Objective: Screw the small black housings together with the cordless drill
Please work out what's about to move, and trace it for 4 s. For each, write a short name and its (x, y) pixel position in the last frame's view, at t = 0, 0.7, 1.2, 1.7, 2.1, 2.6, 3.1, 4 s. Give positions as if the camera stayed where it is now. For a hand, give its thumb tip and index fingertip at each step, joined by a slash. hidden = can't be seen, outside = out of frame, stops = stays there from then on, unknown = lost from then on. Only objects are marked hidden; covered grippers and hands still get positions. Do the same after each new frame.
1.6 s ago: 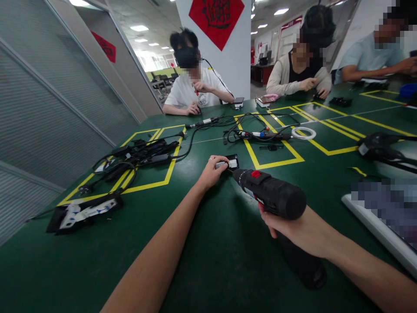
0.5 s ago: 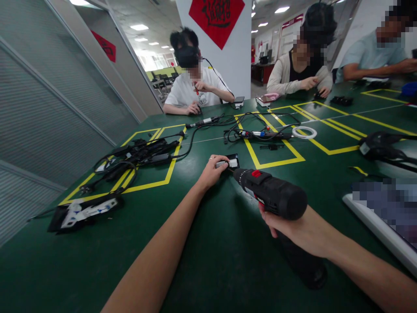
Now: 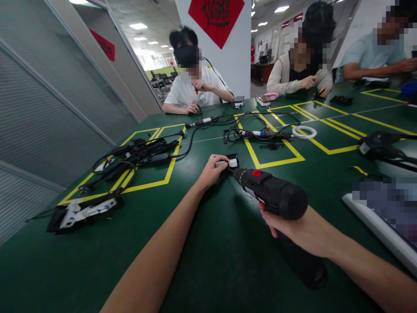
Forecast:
right hand: (263, 217)/(259, 208) (262, 217)/(257, 205) (263, 219)/(256, 208) (264, 219)/(257, 207) (265, 219)/(261, 216) (265, 220)/(255, 202) (264, 218)/(256, 204) (262, 222)/(253, 202)

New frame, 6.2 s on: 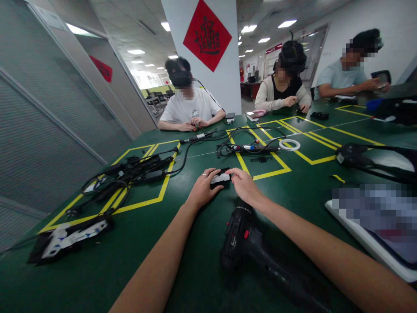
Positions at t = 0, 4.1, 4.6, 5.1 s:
small black housing with white label: (220, 178) hidden hidden outside
right hand: (236, 175)/(225, 173) (206, 212)/(211, 214) (208, 211)/(208, 213) (218, 203)/(205, 200)

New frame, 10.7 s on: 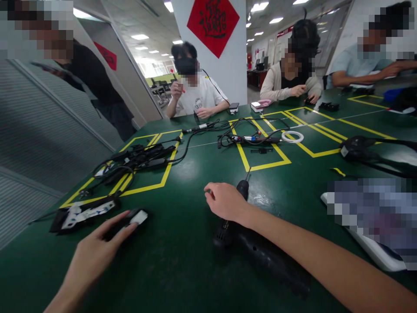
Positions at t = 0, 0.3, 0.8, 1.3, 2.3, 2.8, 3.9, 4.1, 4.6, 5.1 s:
black and red cordless drill: (245, 237) (245, 237) (245, 237) (245, 237) (266, 192) (266, 197) (254, 203) (250, 198) (250, 196) (254, 198)
small black housing with white label: (128, 223) (200, 179) (226, 166) (226, 166) (220, 165) stops
left hand: (137, 220)/(133, 208) (204, 180)/(201, 170) (229, 170)/(228, 160) (230, 170)/(228, 161) (223, 169)/(224, 165) stops
right hand: (207, 193)/(204, 193) (208, 194)/(204, 192) (211, 198)/(207, 194) (245, 255)/(239, 204) (242, 199)/(243, 202) (243, 204)/(245, 208) (237, 222)/(243, 172) (235, 214)/(236, 171) (236, 212)/(234, 173) (240, 214)/(233, 201)

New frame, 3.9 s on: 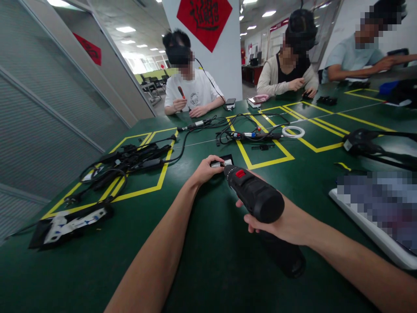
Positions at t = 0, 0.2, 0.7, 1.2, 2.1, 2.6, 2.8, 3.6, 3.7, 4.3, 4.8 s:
black and red cordless drill: (262, 203) (257, 199) (257, 196) (262, 198) (266, 197) stops
right hand: (247, 226)/(248, 170) (244, 218)/(241, 169) (244, 214)/(239, 172) (249, 217)/(240, 203) (249, 213)/(247, 209) stops

